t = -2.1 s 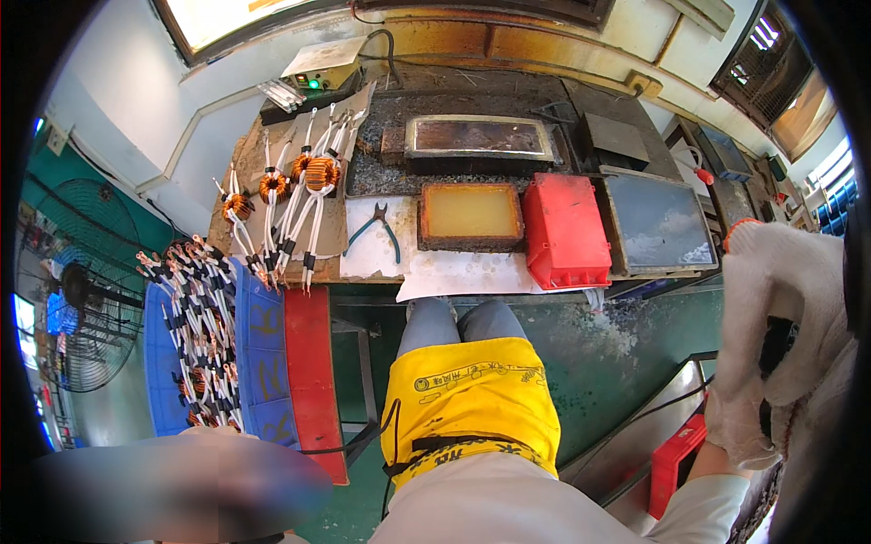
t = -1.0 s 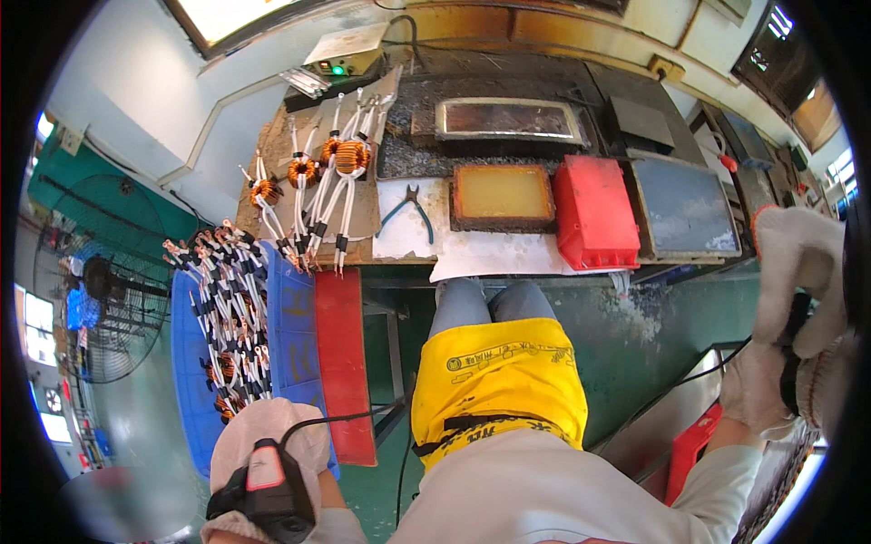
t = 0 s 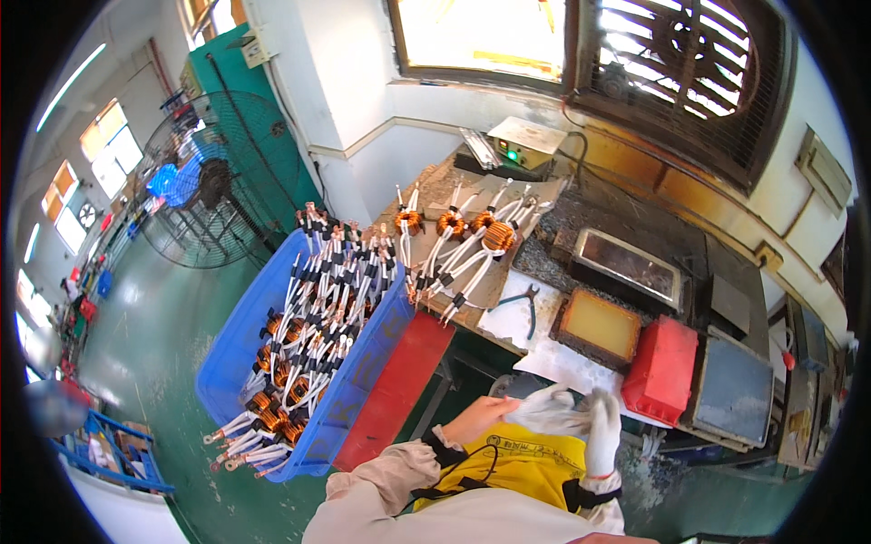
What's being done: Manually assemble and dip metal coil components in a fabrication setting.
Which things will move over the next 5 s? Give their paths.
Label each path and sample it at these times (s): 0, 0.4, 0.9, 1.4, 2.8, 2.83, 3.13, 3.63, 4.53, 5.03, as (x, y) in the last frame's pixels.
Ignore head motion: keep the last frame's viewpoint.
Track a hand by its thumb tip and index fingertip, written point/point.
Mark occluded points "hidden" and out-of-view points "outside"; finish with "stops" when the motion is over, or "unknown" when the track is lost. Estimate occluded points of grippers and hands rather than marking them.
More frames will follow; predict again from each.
copper toroidal coil with white leads: (261, 405) (261, 405) (261, 405) (261, 405) (261, 403) (262, 401) (241, 388) (251, 326) (490, 447) (492, 443)
left hand: (515, 403)/(526, 406) (546, 407)/(553, 410) (569, 395)/(577, 390) (518, 349)/(544, 336) (262, 398)/(249, 398) (262, 399)/(249, 398) (230, 378)/(221, 377) (226, 324)/(211, 311) (476, 441)/(478, 419) (499, 437)/(498, 426)
right hand: (599, 404)/(595, 396) (535, 428)/(541, 430) (523, 442)/(532, 444) (501, 449)/(512, 449) (525, 455)/(532, 455) (524, 455)/(531, 455) (529, 452)/(534, 452) (525, 438)/(526, 426) (515, 460)/(519, 457) (550, 490)/(558, 475)

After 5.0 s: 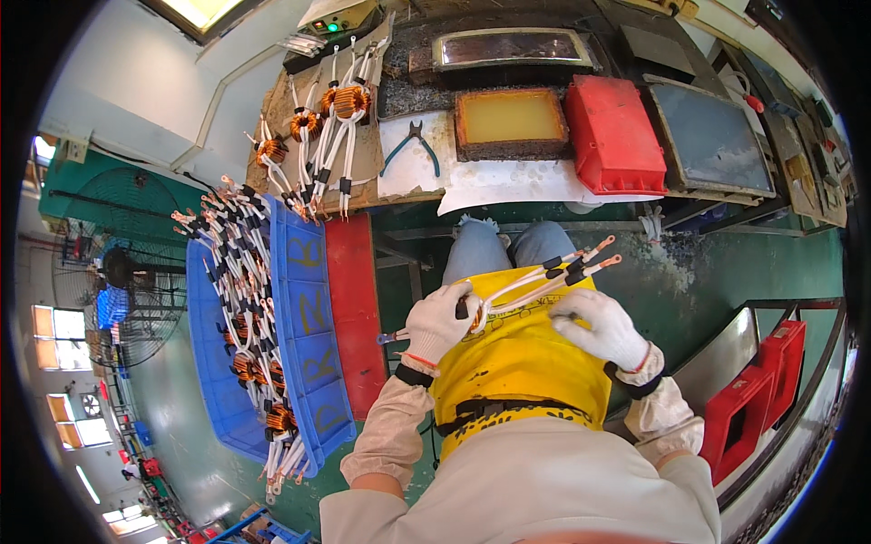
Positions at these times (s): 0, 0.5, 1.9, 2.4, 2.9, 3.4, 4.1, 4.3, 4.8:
left hand: (473, 299)/(467, 287) (471, 302)/(465, 290) (473, 315)/(472, 299) (474, 318)/(473, 302) (468, 302)/(465, 293) (470, 306)/(464, 294) (483, 310)/(474, 299) (489, 313)/(478, 302) (488, 316)/(474, 289)
right hand: (560, 334)/(558, 313) (611, 259)/(603, 248) (588, 294)/(587, 275) (585, 291)/(583, 279) (625, 294)/(618, 280) (629, 283)/(627, 269) (578, 284)/(566, 274) (580, 287)/(567, 277) (486, 331)/(479, 286)

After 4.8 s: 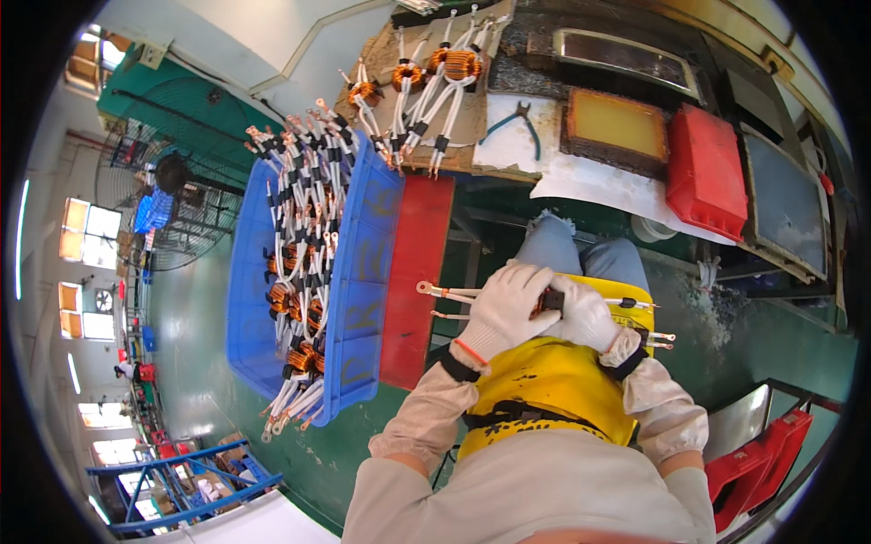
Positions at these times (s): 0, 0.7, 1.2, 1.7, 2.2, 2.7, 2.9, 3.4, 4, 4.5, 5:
copper toroidal coil with white leads: (544, 301) (543, 284) (544, 286) (551, 281) (554, 269) (544, 281) stops
left hand: (552, 311)/(546, 281) (500, 298)/(494, 280) (494, 293)/(493, 292) (489, 278)/(493, 273) (504, 292)/(503, 301) (520, 292)/(524, 309) (519, 284)/(524, 307) (475, 276)/(490, 274) (468, 281)/(479, 285) (450, 285)/(459, 288) (444, 274)/(427, 259)
right hand: (542, 326)/(548, 279) (546, 290)/(561, 278) (550, 289)/(561, 289) (560, 283)/(560, 285) (559, 276)/(564, 266) (537, 300)/(555, 274) (532, 310)/(556, 270) (536, 305)/(554, 268) stops

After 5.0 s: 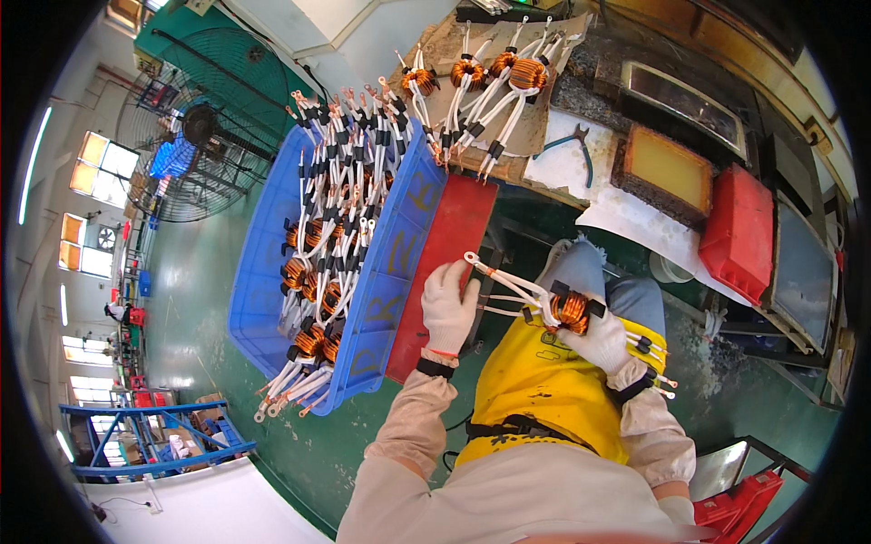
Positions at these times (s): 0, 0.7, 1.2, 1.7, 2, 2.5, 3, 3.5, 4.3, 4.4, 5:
copper toroidal coil with white leads: (570, 310) (574, 306) (738, 261) (758, 232) (757, 229) (755, 224) stops
left hand: (475, 281)/(460, 264) (490, 287)/(482, 249) (558, 275)/(554, 255) (730, 215)/(736, 190) (731, 208)/(732, 186) (732, 206)/(733, 182) (730, 204)/(731, 184) (729, 203)/(731, 184) (722, 205)/(725, 184) (723, 205)/(725, 184) (728, 201)/(733, 182)
right hand: (562, 331)/(582, 299) (568, 327)/(590, 291) (723, 282)/(750, 250) (744, 248)/(766, 225) (747, 243)/(765, 219) stops

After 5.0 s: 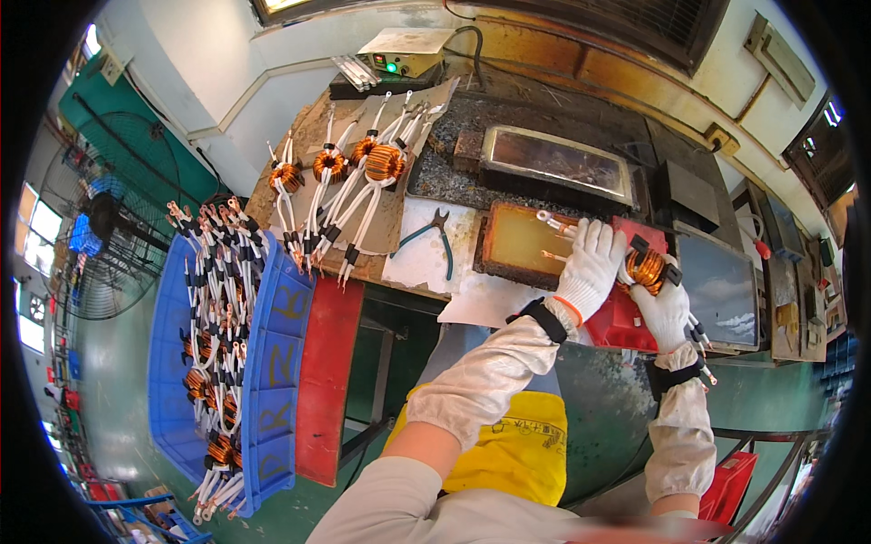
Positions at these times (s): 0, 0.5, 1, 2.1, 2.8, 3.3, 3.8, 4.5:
copper toroidal coil with white leads: (646, 267) (650, 269) (649, 268) (642, 215) (638, 212) (654, 207) (642, 213) (639, 216)
left hand: (613, 257)/(617, 236) (595, 275)/(594, 264) (572, 270)/(589, 240) (362, 354)/(351, 328) (361, 358)/(349, 330) (365, 355)/(355, 324) (363, 359)/(353, 331) (359, 360)/(350, 332)
right hand: (639, 287)/(658, 259) (640, 286)/(656, 263) (638, 283)/(656, 261) (631, 224)/(649, 222) (623, 217)/(645, 224) (647, 215)/(659, 221) (620, 211)/(634, 226) (630, 226)/(649, 231)

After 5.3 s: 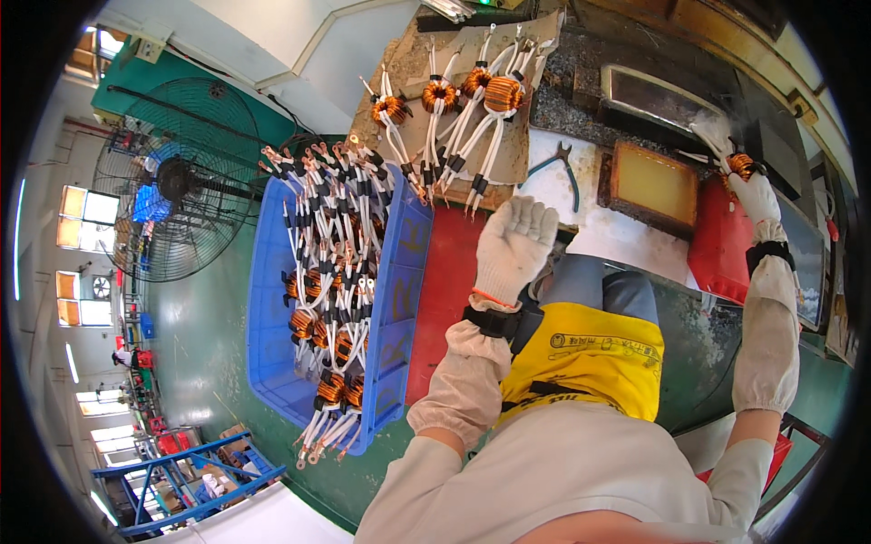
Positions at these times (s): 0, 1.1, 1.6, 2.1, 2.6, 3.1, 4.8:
left hand: (506, 207)/(515, 203) (550, 274)/(549, 264) (471, 239)/(468, 237) (462, 238)/(458, 237) (550, 269)/(553, 260) (601, 301)/(605, 291) (504, 227)/(469, 202)

